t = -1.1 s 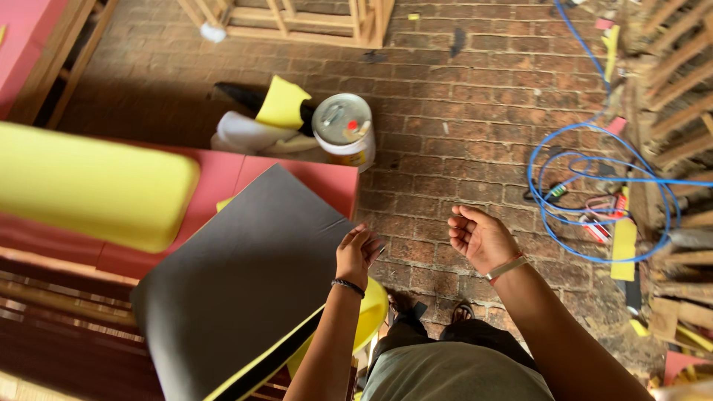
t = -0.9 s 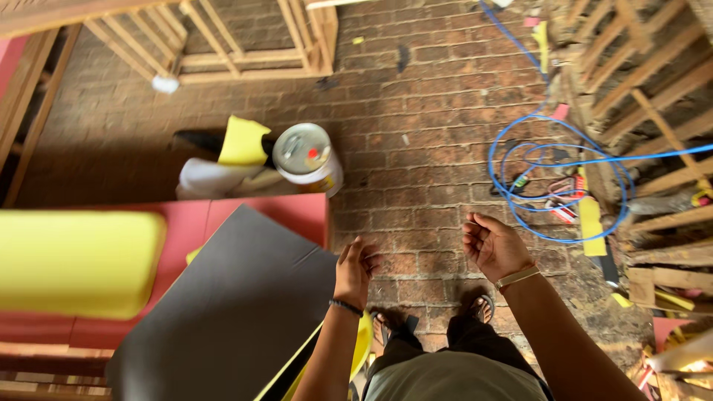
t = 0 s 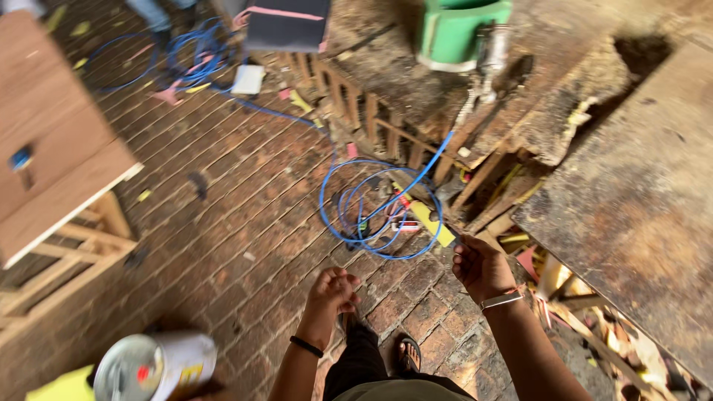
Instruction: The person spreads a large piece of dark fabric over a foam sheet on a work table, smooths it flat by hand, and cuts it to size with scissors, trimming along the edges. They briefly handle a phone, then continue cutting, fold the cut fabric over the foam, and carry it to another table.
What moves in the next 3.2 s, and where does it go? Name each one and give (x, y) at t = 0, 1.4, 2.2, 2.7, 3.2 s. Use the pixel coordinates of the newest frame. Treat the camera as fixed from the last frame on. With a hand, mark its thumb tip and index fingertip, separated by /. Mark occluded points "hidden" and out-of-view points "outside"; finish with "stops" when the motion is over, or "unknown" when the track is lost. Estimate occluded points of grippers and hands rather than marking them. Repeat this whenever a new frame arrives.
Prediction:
metal spray gun with blue hose: (488, 65) (489, 75) (596, 119) (591, 129) (591, 129)
left hand: (342, 282)/(346, 279) (460, 128)/(453, 139) (563, 168)/(554, 162) (535, 194)/(537, 194) (493, 214)/(512, 212)
right hand: (470, 238)/(463, 239) (598, 191)/(586, 189) (626, 198)/(617, 194) (640, 206)/(631, 203) (625, 287)/(615, 280)

